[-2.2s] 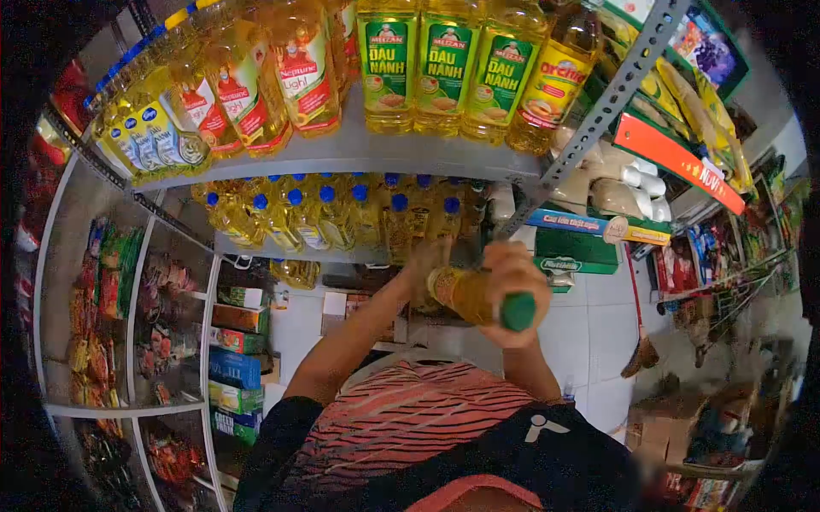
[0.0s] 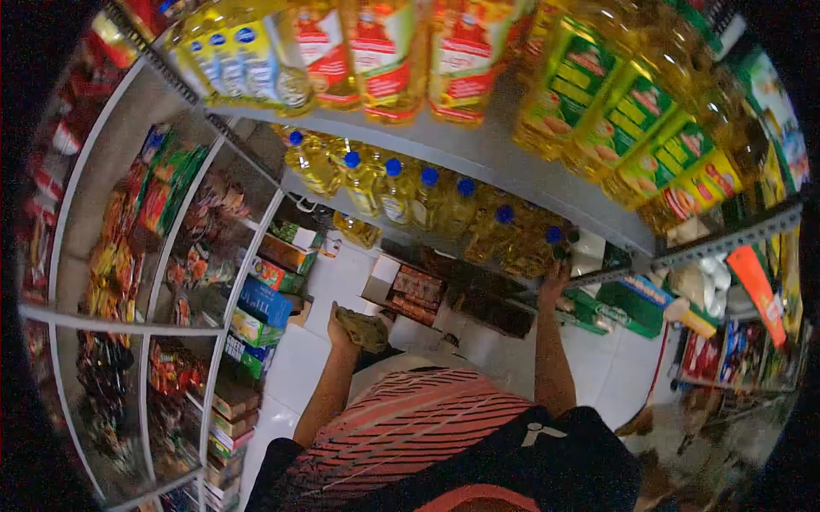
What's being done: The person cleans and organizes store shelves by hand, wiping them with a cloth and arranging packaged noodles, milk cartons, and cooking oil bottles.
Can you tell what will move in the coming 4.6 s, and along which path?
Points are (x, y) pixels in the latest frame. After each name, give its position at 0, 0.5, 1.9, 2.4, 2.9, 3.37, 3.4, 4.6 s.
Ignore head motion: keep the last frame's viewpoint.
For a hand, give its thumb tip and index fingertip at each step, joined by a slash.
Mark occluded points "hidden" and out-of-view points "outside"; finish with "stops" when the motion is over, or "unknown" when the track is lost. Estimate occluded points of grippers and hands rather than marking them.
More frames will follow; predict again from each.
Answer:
green-capped cooking oil bottle: (560, 251) (531, 260) stops
olive-green cleaning cloth: (364, 330) (401, 292) (404, 309) (248, 231) (288, 170) (328, 297) (334, 302) hidden
blue-capped Simply soybean oil bottle: (360, 187) (360, 187) (317, 209) (189, 222) (203, 205) (238, 210) (237, 204) (422, 309)
left hand: (331, 302)/(347, 304) (378, 264)/(397, 268) (323, 190)/(331, 184) (210, 218)/(209, 170) (219, 208)/(221, 162) (232, 113)/(250, 95) (230, 110)/(247, 92) (376, 387)/(388, 392)
right hand: (556, 270)/(571, 259) (391, 312)/(396, 281) (412, 316)/(425, 302) (254, 256)/(254, 241) (270, 176)/(290, 138) (365, 230)/(347, 227) (371, 231)/(350, 225) (473, 328)/(462, 306)

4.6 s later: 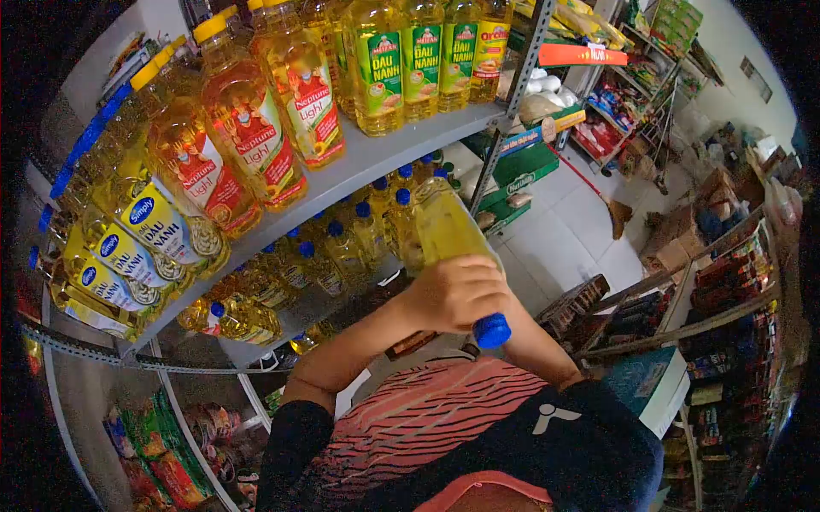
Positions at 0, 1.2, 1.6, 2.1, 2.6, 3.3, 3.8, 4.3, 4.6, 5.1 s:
olive-green cleaning cloth: hidden (424, 328) (447, 306) (449, 322) (415, 311) (333, 278) (296, 270) (251, 264) (285, 291) (400, 312)
blue-capped Simply soybean oil bottle: (454, 243) (406, 288) (419, 284) (416, 273) (432, 259) (369, 315) (294, 308) (313, 320) (331, 340) (293, 331)
left hand: (493, 313)/(502, 301) (385, 246)/(378, 212) (437, 274)/(426, 259) (467, 280)/(462, 263) (472, 271)/(443, 243) (374, 350)/(355, 289) (315, 327)/(301, 311) (327, 341)/(300, 327) (344, 364)/(314, 348) (309, 342)/(284, 331)
right hand: (476, 249)/(457, 246) (416, 255)/(400, 265) (437, 260)/(416, 253) (466, 276)/(449, 279) (431, 289)/(436, 240) (355, 320)/(340, 267) (288, 335)/(271, 316) (249, 274)/(251, 263) (281, 277)/(289, 281) (389, 296)/(394, 294)

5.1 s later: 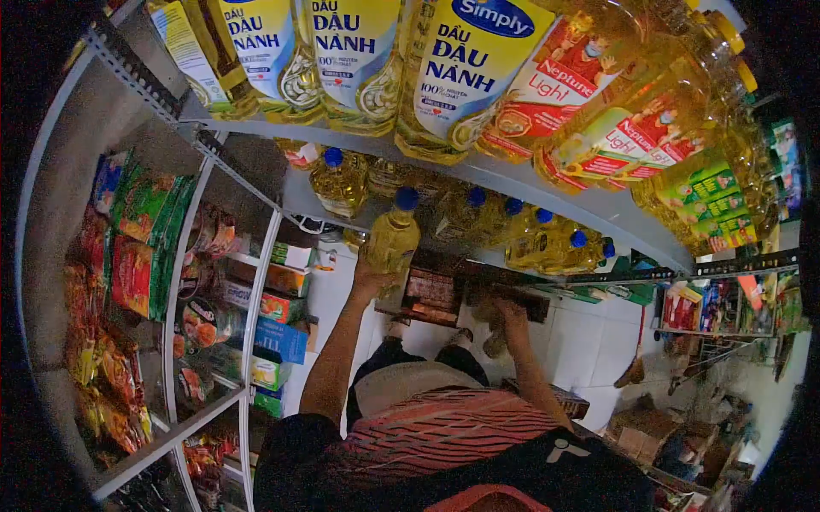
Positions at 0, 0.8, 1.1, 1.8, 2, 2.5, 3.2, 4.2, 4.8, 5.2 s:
olive-green cleaning cloth: (489, 320) (486, 353) (475, 346) (517, 342) (516, 332) (434, 310) (254, 453) outside outside outside
blue-capped Simply soybean oil bottle: (391, 248) (413, 205) (424, 216) (420, 208) (420, 208) (420, 208) hidden hidden hidden hidden
left hand: (399, 274)/(379, 238) (422, 219)/(403, 203) (423, 226)/(405, 209) (415, 241)/(403, 229) (415, 316)/(403, 304) (404, 324)/(406, 315) (268, 452)/(255, 441) outside outside outside
right hand: (498, 302)/(497, 300) (495, 335)/(488, 340) (476, 339)/(476, 333) (518, 321)/(509, 324) (520, 311)/(508, 315) (441, 300)/(424, 297) (267, 470)/(227, 460) outside outside outside

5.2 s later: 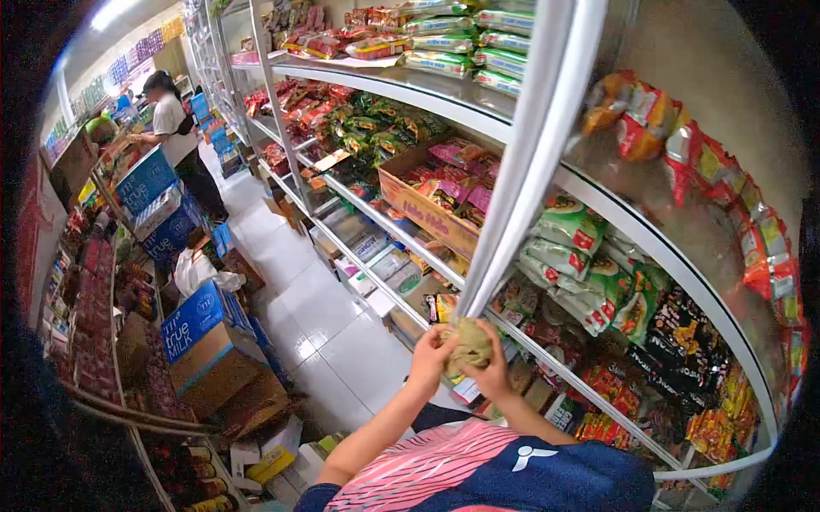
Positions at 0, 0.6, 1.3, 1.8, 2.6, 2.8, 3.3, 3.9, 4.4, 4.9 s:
olive-green cleaning cloth: (468, 346) (421, 242) (407, 279) (459, 95) (460, 91) (407, 72) (430, 82) (411, 80) (416, 82) (462, 97)
left hand: (452, 335)/(451, 329) (357, 218)/(357, 214) (351, 169)/(338, 155) (341, 105)/(337, 90) (350, 160)/(343, 149) (348, 156)/(343, 151) (330, 133)/(332, 128) (394, 82)/(398, 69) (388, 134)/(396, 115) (343, 158)/(330, 149)
right hand: (456, 368)/(474, 325) (415, 247)/(436, 231) (400, 277)/(428, 283) (452, 112)/(467, 81) (450, 95)/(476, 84) (405, 82)/(427, 69) (424, 81)/(446, 75) (441, 85)/(453, 80) (409, 96)/(422, 75) (450, 108)/(462, 93)

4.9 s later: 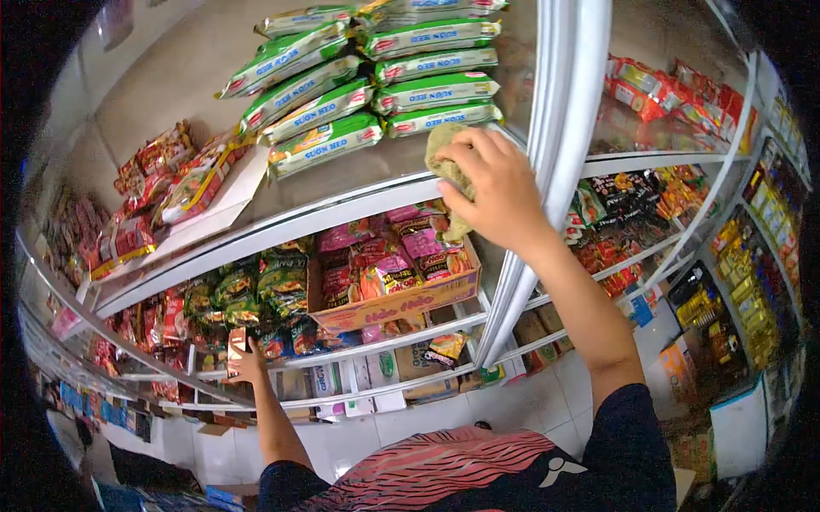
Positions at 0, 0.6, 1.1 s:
olive-green cleaning cloth: (451, 164) (238, 307) (368, 377)
left hand: (250, 338)/(228, 342) (307, 338)/(258, 314) (361, 389)/(354, 372)
right hand: (446, 186)/(447, 159) (255, 374)/(223, 331) outside

